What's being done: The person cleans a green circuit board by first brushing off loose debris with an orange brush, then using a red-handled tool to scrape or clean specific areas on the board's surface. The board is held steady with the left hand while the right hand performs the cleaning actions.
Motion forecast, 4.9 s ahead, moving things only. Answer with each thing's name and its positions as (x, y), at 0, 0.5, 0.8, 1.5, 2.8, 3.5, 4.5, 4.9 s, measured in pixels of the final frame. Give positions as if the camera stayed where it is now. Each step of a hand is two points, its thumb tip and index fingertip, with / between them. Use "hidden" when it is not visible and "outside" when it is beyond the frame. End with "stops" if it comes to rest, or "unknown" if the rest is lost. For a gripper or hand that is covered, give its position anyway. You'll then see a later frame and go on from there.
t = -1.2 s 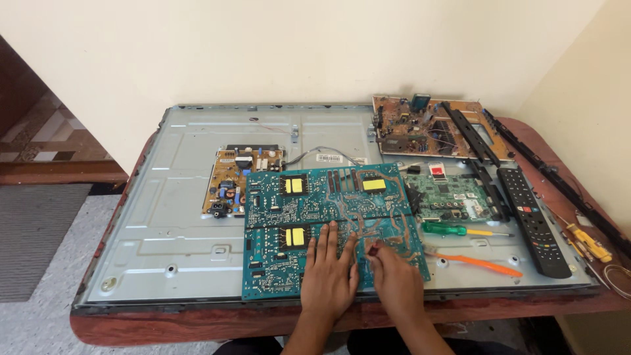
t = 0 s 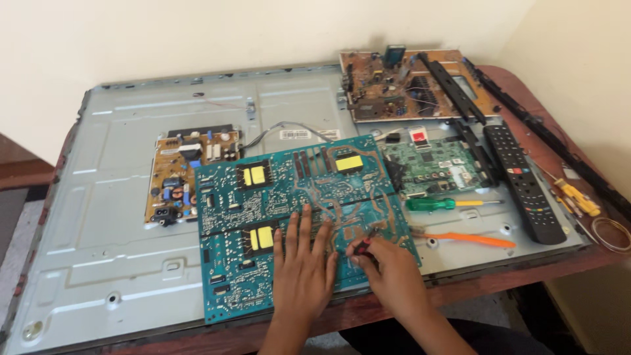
red and black utility knife: (363, 246) (351, 237) (351, 230) (372, 224) (350, 232) (349, 232) (348, 235) (352, 230)
left hand: (333, 252)/(326, 218) (334, 246)/(325, 212) (333, 245)/(325, 211) (340, 242)/(344, 221) (333, 247)/(328, 209) stops
right hand: (354, 256)/(353, 248) (350, 246)/(355, 226) (348, 242)/(351, 230) (351, 244)/(356, 227) (344, 245)/(350, 236) (347, 245)/(348, 237) (344, 248)/(350, 239) (345, 244)/(353, 241)

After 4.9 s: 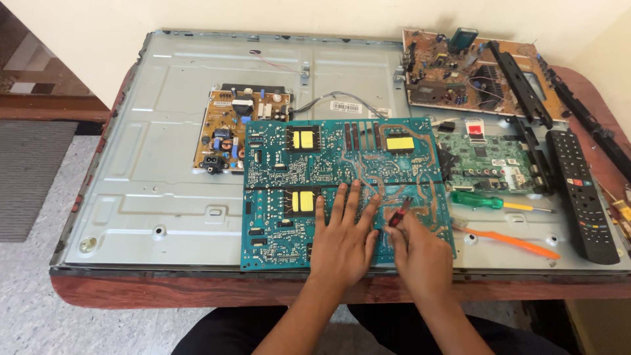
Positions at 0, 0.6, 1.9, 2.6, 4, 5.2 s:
red and black utility knife: (397, 216) (396, 229) (362, 202) (356, 196) (356, 203) (356, 205)
orange brush: (508, 240) (508, 240) (494, 242) (434, 274) (430, 268) (494, 231)
left hand: (375, 231)/(376, 192) (374, 231)/(375, 192) (375, 198)/(380, 216) (367, 194)/(372, 213) (367, 198)/(372, 216) (371, 203)/(366, 200)
right hand: (389, 228)/(396, 226) (388, 236)/(396, 229) (500, 256)/(501, 241) (453, 269)/(435, 257) (453, 267)/(432, 253) (476, 221)/(473, 206)

